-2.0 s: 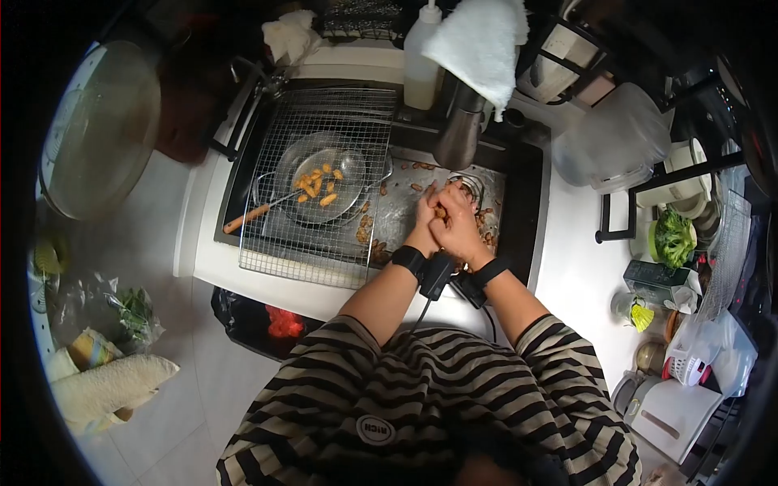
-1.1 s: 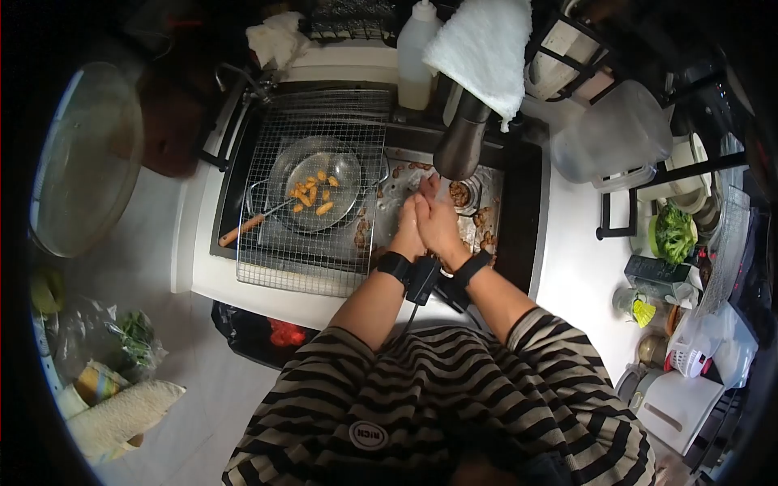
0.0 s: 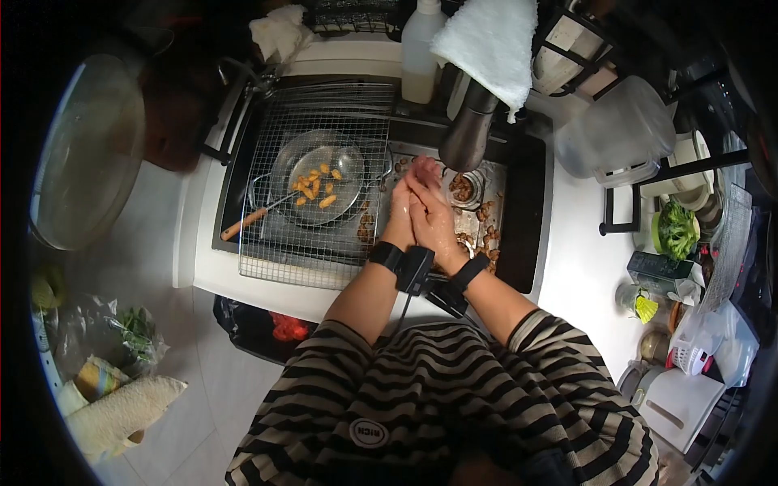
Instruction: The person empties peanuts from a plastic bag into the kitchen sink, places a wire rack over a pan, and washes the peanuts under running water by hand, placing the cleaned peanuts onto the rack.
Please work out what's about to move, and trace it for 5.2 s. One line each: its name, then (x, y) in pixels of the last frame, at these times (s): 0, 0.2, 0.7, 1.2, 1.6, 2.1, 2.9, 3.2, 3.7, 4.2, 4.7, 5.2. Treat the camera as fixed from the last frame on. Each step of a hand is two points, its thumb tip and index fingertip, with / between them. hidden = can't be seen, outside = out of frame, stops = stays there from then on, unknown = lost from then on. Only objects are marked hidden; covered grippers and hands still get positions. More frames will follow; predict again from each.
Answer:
first handful of peanuts: (423, 198) (438, 196) (436, 194) (429, 197) (428, 195) (432, 199) (440, 203) (441, 205) (441, 203) (438, 201) (442, 199) (435, 196)
left hand: (417, 171)/(430, 164) (428, 175)/(441, 170) (427, 172)/(441, 166) (416, 170)/(433, 167) (418, 172)/(430, 164) (404, 170)/(422, 155) (428, 180)/(422, 158) (416, 174)/(424, 165) (429, 180)/(403, 165) (420, 175)/(421, 164) (422, 171)/(437, 162) (417, 163)/(432, 158)
right hand: (419, 199)/(411, 178) (435, 180)/(432, 168) (432, 181)/(433, 177) (420, 186)/(424, 179) (435, 177)/(428, 177) (464, 173)/(447, 166) (452, 186)/(449, 174) (446, 190)/(447, 178) (447, 187)/(449, 175) (445, 186)/(448, 173) (431, 188)/(429, 179) (447, 170)/(430, 166)

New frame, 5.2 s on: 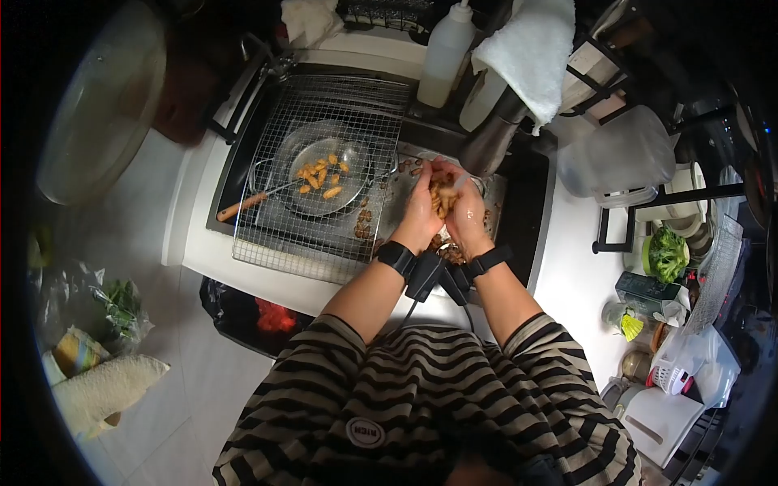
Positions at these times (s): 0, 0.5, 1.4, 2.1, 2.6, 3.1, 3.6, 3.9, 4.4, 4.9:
left hand: (429, 164)/(443, 161) (430, 176)/(444, 172) (424, 174)/(440, 171) (431, 179)/(441, 172) (423, 169)/(440, 166) (425, 168)/(447, 161) (438, 175)/(452, 171) (436, 180)/(450, 177) (449, 186)/(460, 184) (446, 181)/(457, 176)
right hand: (457, 174)/(441, 168) (442, 190)/(445, 171) (445, 181)/(443, 168) (431, 185)/(437, 172) (468, 174)/(455, 173) (472, 176)/(457, 163) (452, 174)/(451, 170) (443, 180)/(440, 178) (444, 181)/(445, 177) (453, 175)/(453, 178)

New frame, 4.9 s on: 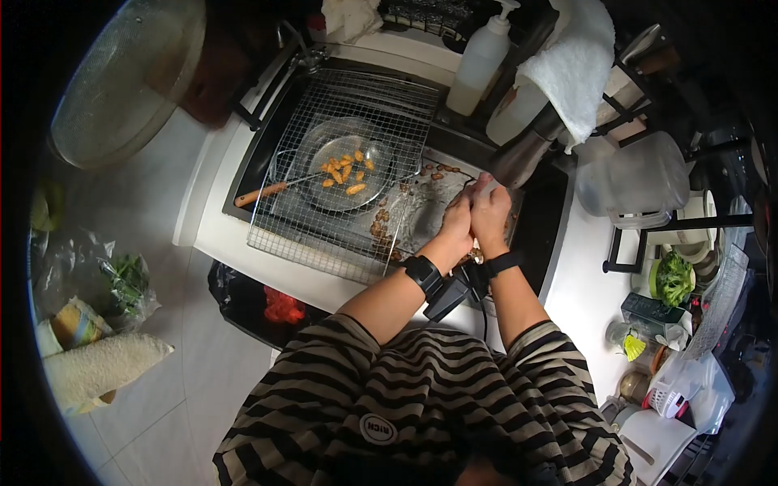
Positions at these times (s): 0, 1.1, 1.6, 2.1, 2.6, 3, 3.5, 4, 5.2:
first handful of peanuts: (473, 207) (466, 205) (472, 212) (461, 245) (353, 177) (352, 168) stops
second handful of peanuts: hidden hidden (463, 264) (463, 264) (463, 264) (463, 264) (463, 264) (479, 219) (461, 215)
metal sink strainer basket: (470, 260) (470, 260) (470, 260) (470, 260) (470, 260) (470, 260) (463, 259) (482, 216) (476, 264)
left hand: (471, 188)/(482, 185) (445, 178)/(463, 177) (451, 186)/(474, 180) (452, 226)/(463, 228) (335, 157)/(344, 152) (344, 156)/(336, 142) (420, 209)/(421, 196) (448, 202)/(457, 220) (452, 193)/(467, 198)
right hand: (479, 184)/(478, 186) (500, 187)/(477, 182) (505, 192)/(487, 186) (469, 228)/(460, 224) (372, 174)/(367, 161) (487, 221)/(484, 219) (472, 253)/(476, 248) (494, 223)/(498, 221) (472, 211)/(476, 200)

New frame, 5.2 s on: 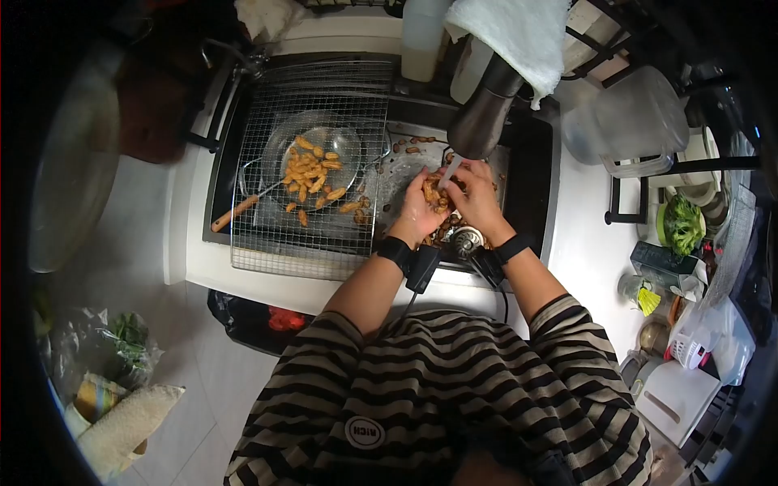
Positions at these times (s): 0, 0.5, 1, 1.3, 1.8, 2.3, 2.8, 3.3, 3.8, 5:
left hand: (424, 169)/(442, 171) (426, 171)/(444, 175) (428, 166)/(448, 171) (423, 172)/(442, 177) (423, 171)/(439, 166) (427, 165)/(447, 159) (432, 163)/(448, 160) (444, 164)/(471, 168) (438, 160)/(459, 158) (423, 154)/(446, 150)
right hand: (448, 186)/(451, 172) (444, 186)/(447, 179) (447, 179)/(450, 173) (452, 172)/(454, 167) (422, 190)/(424, 177) (430, 173)/(428, 161) (434, 162)/(431, 153) (428, 172)/(433, 171) (442, 154)/(442, 153) (425, 175)/(427, 160)

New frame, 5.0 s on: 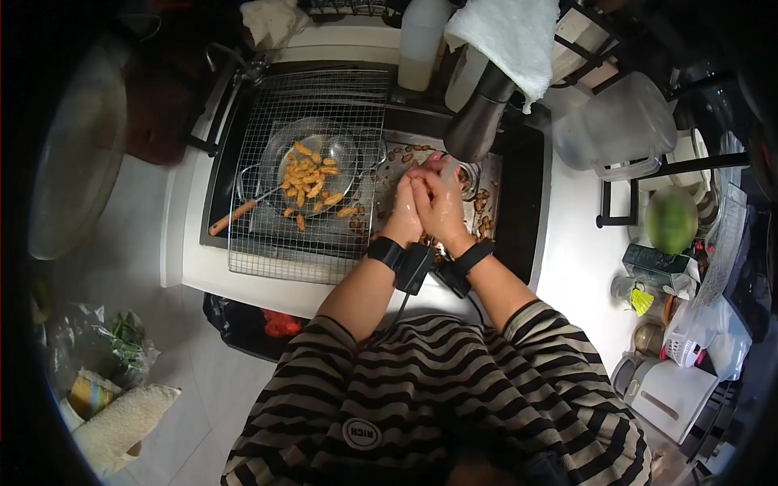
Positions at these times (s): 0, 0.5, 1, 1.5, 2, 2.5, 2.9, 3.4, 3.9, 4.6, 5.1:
left hand: (419, 160)/(441, 156) (426, 166)/(444, 160) (423, 167)/(445, 163) (424, 166)/(442, 164) (418, 162)/(440, 160) (419, 166)/(441, 165) (416, 169)/(443, 167) (424, 166)/(440, 164) (420, 167)/(441, 166) (401, 166)/(425, 153) (398, 171)/(422, 153)
right hand: (420, 180)/(423, 166) (432, 170)/(433, 158) (432, 169)/(432, 160) (435, 173)/(433, 162) (424, 181)/(420, 170) (422, 181)/(428, 169) (423, 180)/(425, 166) (430, 178)/(430, 168) (434, 173)/(433, 173) (473, 164)/(447, 156) (451, 168)/(453, 155)

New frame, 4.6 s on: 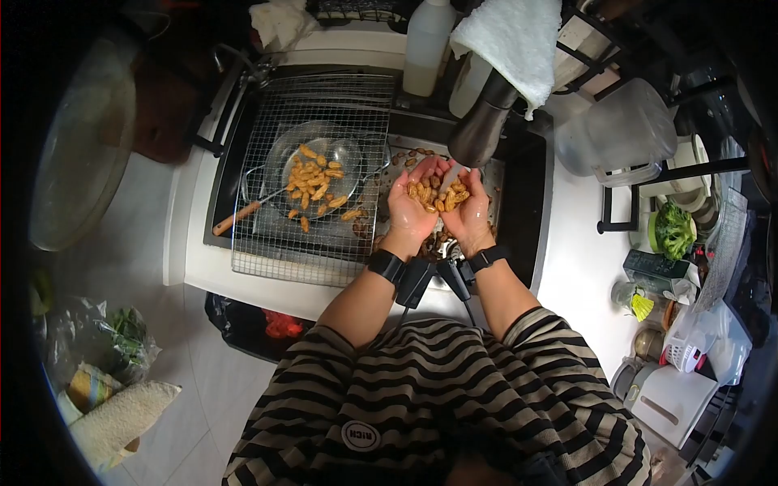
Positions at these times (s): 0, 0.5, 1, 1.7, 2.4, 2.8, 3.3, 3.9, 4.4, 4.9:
second handful of peanuts: (436, 196) (430, 194) (428, 191) (433, 196) (422, 196) (422, 195) (424, 196) (427, 198) (420, 202) (429, 199)
left hand: (405, 170)/(429, 158) (402, 175)/(426, 158) (402, 173)/(427, 156) (404, 177)/(425, 169) (401, 175)/(425, 169) (401, 172)/(426, 167) (401, 172)/(431, 165) (410, 176)/(432, 170) (408, 177)/(426, 175) (407, 167)/(426, 173)
right hand: (476, 169)/(451, 161) (454, 173)/(456, 160) (452, 173)/(460, 162) (461, 176)/(464, 164) (477, 168)/(478, 162) (468, 178)/(467, 177) (438, 203)/(438, 190) (448, 189)/(450, 188) (484, 177)/(483, 167) (436, 169)/(434, 168)

